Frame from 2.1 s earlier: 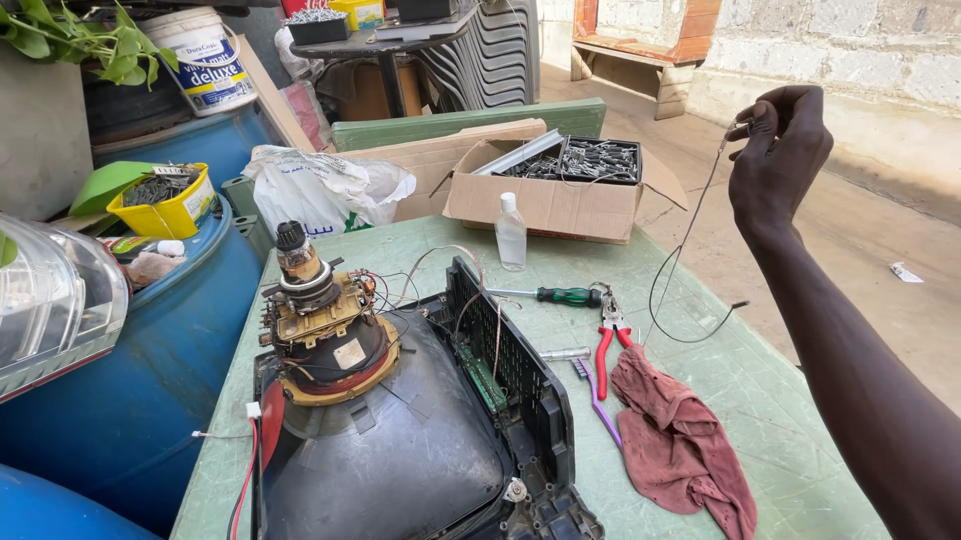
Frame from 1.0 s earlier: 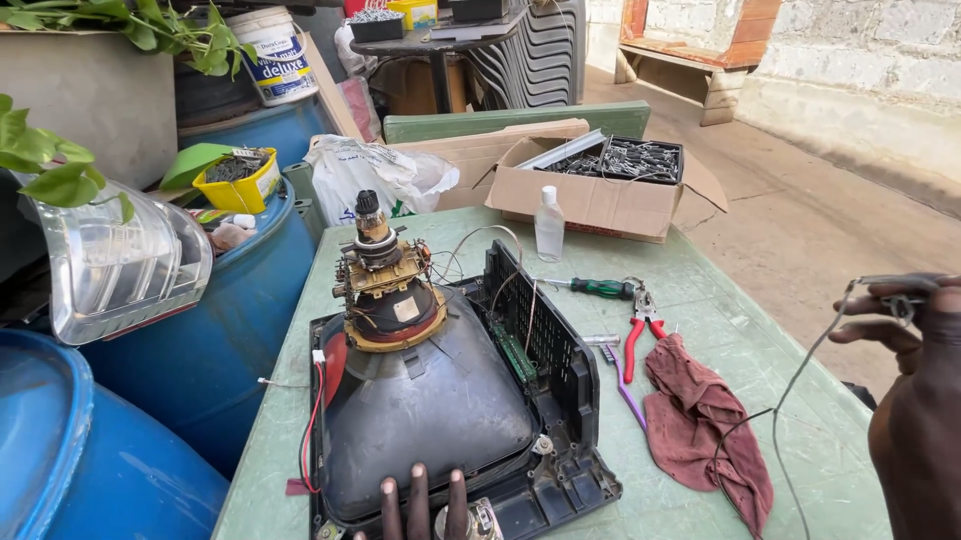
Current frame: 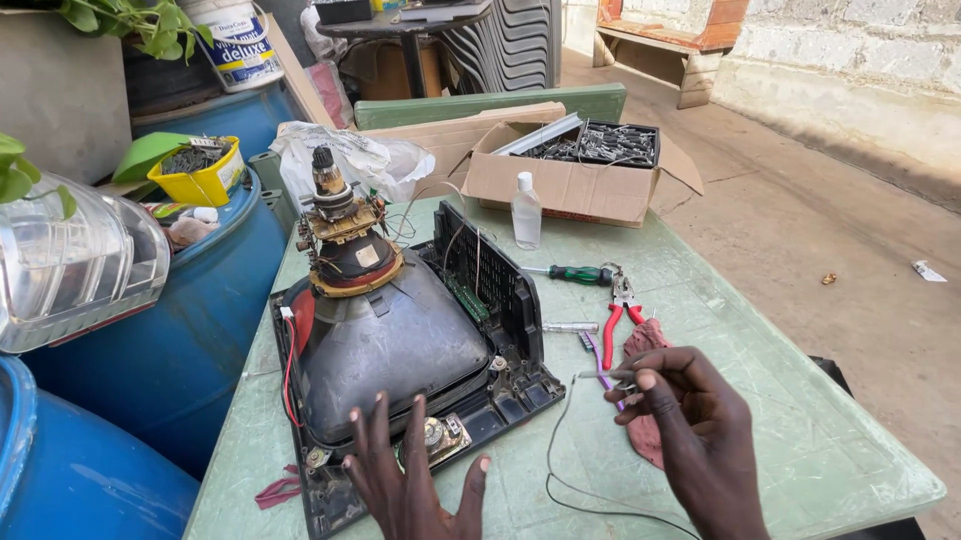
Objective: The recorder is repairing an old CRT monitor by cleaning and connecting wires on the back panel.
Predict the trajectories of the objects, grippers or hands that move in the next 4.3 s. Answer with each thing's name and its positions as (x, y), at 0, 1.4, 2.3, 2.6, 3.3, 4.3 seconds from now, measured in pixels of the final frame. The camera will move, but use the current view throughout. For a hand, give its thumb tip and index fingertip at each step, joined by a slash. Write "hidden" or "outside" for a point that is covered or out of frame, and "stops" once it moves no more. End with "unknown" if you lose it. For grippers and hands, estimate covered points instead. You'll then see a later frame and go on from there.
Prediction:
thin grounding wire with metal spring: (569, 397) (540, 500) (533, 505) (531, 503) (545, 498) (541, 352)
left hand: (481, 456)/(415, 395) (530, 490)/(533, 482) (514, 486)/(517, 484) (510, 485)/(511, 487) (526, 481)/(528, 495) (534, 336)/(532, 343)
right hand: (646, 372)/(636, 366) (556, 487)/(544, 485) (546, 521)/(540, 516) (546, 520)/(542, 505) (554, 502)/(554, 492) (547, 339)/(539, 333)

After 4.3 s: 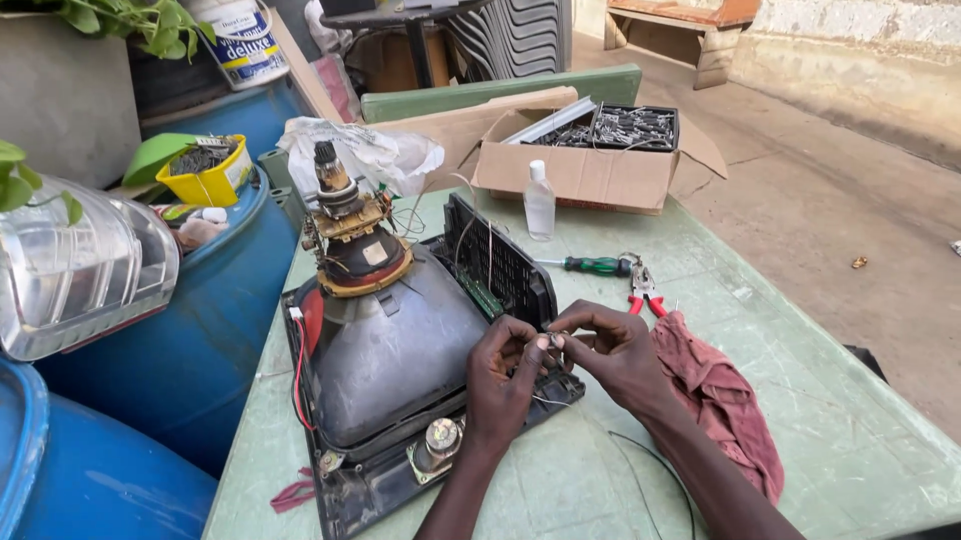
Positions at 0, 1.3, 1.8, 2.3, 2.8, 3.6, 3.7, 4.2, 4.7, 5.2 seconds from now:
thin grounding wire with metal spring: (553, 355) (552, 366) (546, 360) (557, 372) (545, 363) (564, 362) (562, 361) (554, 372) (554, 367) (534, 373)
left hand: (545, 339)/(543, 346) (547, 351)/(550, 349) (529, 343)/(532, 341) (545, 351)/(550, 350) (527, 340)/(535, 338) (550, 351)/(557, 360) (548, 349)/(557, 359) (541, 350)/(540, 358) (536, 353)/(534, 364) (513, 348)/(510, 338)
right hand: (559, 341)/(550, 335) (558, 343)/(557, 355) (575, 319)/(550, 348) (554, 342)/(550, 349) (557, 344)/(556, 356) (567, 333)/(565, 338) (567, 331)/(565, 336) (553, 354)/(548, 360) (559, 342)/(552, 353) (547, 357)/(552, 350)

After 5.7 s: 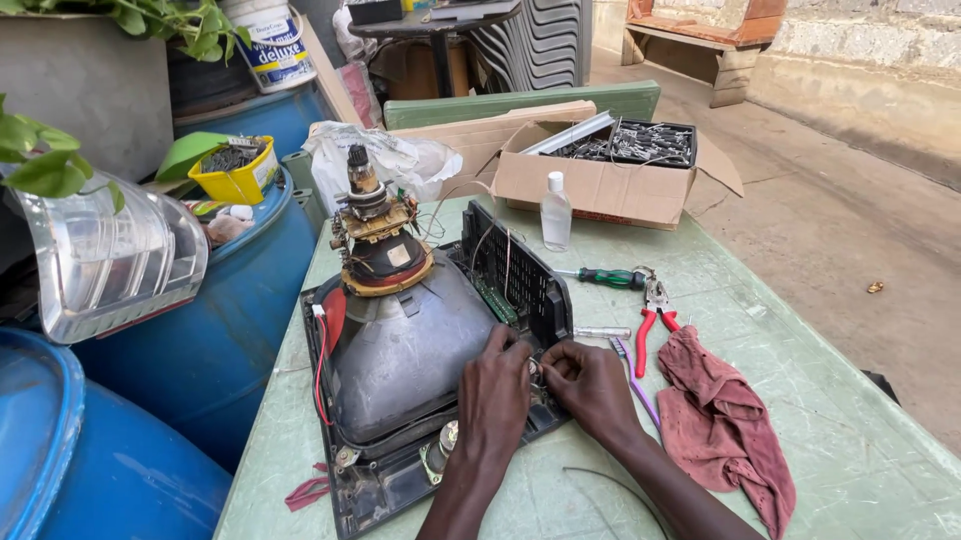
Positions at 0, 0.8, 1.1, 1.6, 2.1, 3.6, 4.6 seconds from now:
left hand: (522, 362)/(527, 352) (517, 372)/(533, 334) (510, 369)/(528, 346) (509, 368)/(520, 360) (529, 369)/(535, 352) (520, 364)/(525, 343) (514, 364)/(527, 332)
right hand: (548, 366)/(545, 356) (545, 387)/(539, 374) (539, 392)/(537, 378) (551, 392)/(544, 377) (549, 385)/(546, 362) (555, 379)/(555, 354) (572, 366)/(568, 358)

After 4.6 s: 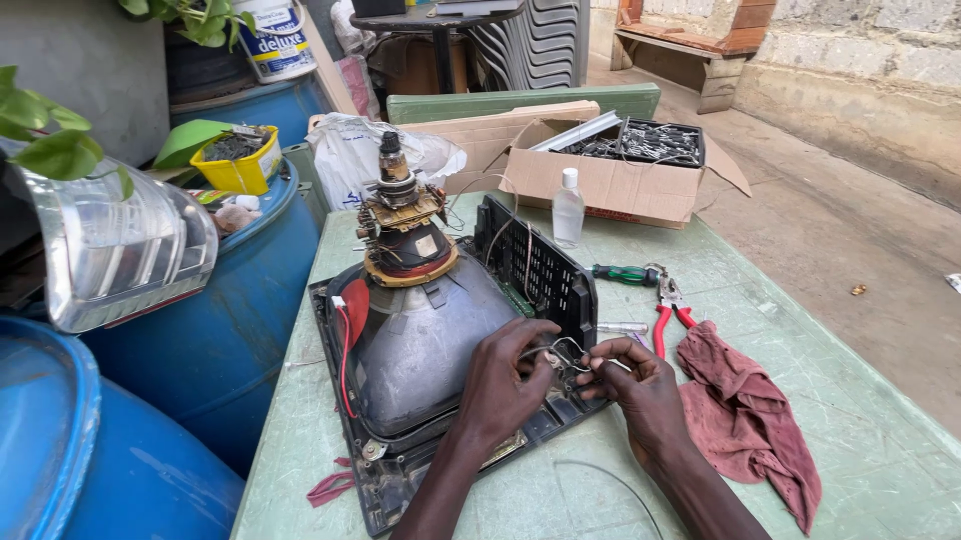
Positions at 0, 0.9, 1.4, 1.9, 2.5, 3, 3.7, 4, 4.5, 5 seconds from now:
thin grounding wire with metal spring: (574, 363) (565, 369) (556, 370) (556, 372) (552, 386) (561, 383) (555, 385) stops
left hand: (543, 359)/(556, 328) (541, 349)/(547, 334) (528, 357)/(540, 344) (529, 363)/(538, 351) (538, 365)/(551, 355) (541, 366)/(557, 356) (545, 368)/(544, 366) (537, 370)/(547, 363) stops
right hand: (596, 363)/(591, 355) (577, 384)/(571, 363) (575, 381)/(568, 363) (570, 381)/(564, 368) (563, 399)/(559, 384) (571, 397)/(563, 382) (568, 403)/(559, 388) (561, 408)/(551, 396) (548, 405)/(560, 389) (562, 398)/(550, 381)

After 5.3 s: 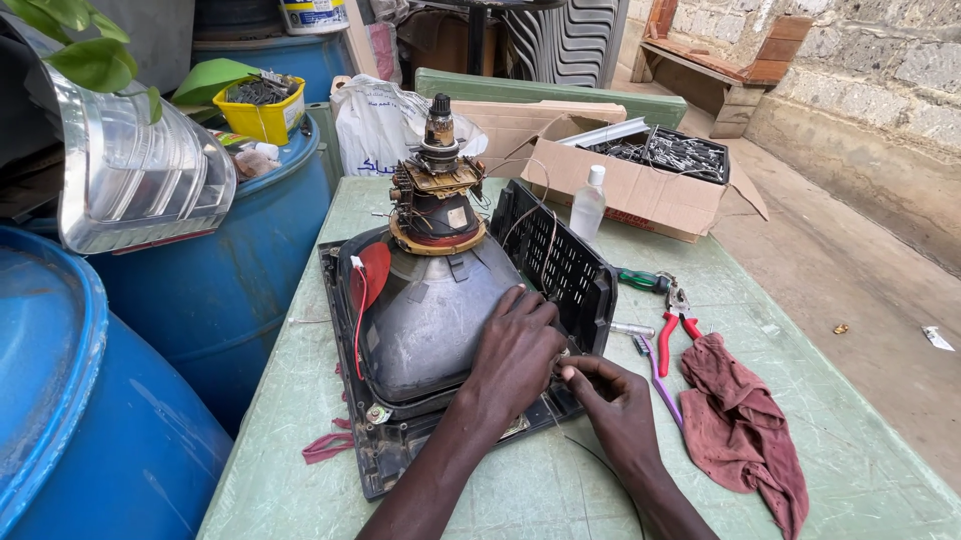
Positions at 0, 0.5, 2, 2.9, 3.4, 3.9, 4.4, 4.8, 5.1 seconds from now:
thin grounding wire with metal spring: (559, 372) (568, 370) (560, 405) (567, 409) (557, 400) (537, 421) (524, 342) (521, 328) (519, 327)
left hand: (552, 359)/(555, 353) (546, 363)/(552, 355) (551, 353)/(563, 340) (543, 352)/(557, 339) (540, 357)/(550, 338) (498, 392)/(505, 369) (501, 342)/(498, 328) (503, 324)/(495, 316) (502, 322)/(493, 313)
right hand: (569, 376)/(558, 365) (571, 372)/(572, 351) (572, 346)/(572, 338) (566, 365)/(565, 349) (553, 366)/(565, 341) (562, 362)/(564, 338) stops

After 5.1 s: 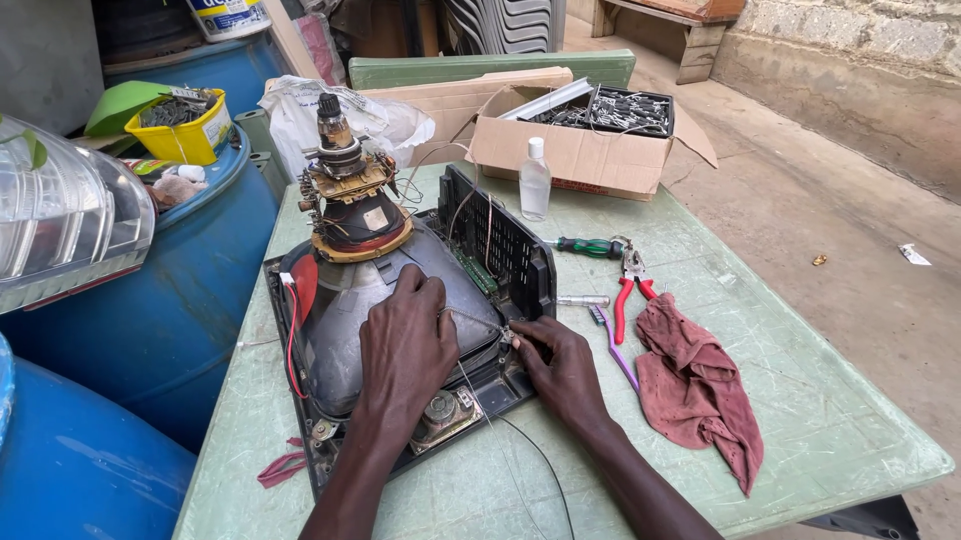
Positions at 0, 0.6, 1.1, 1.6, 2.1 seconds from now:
thin grounding wire with metal spring: (467, 316) (473, 321) (480, 320) (550, 429) (514, 399)
left hand: (445, 315)/(435, 307) (454, 327)/(446, 322) (461, 323)/(460, 306) (501, 348)/(523, 344) (501, 345)/(506, 345)

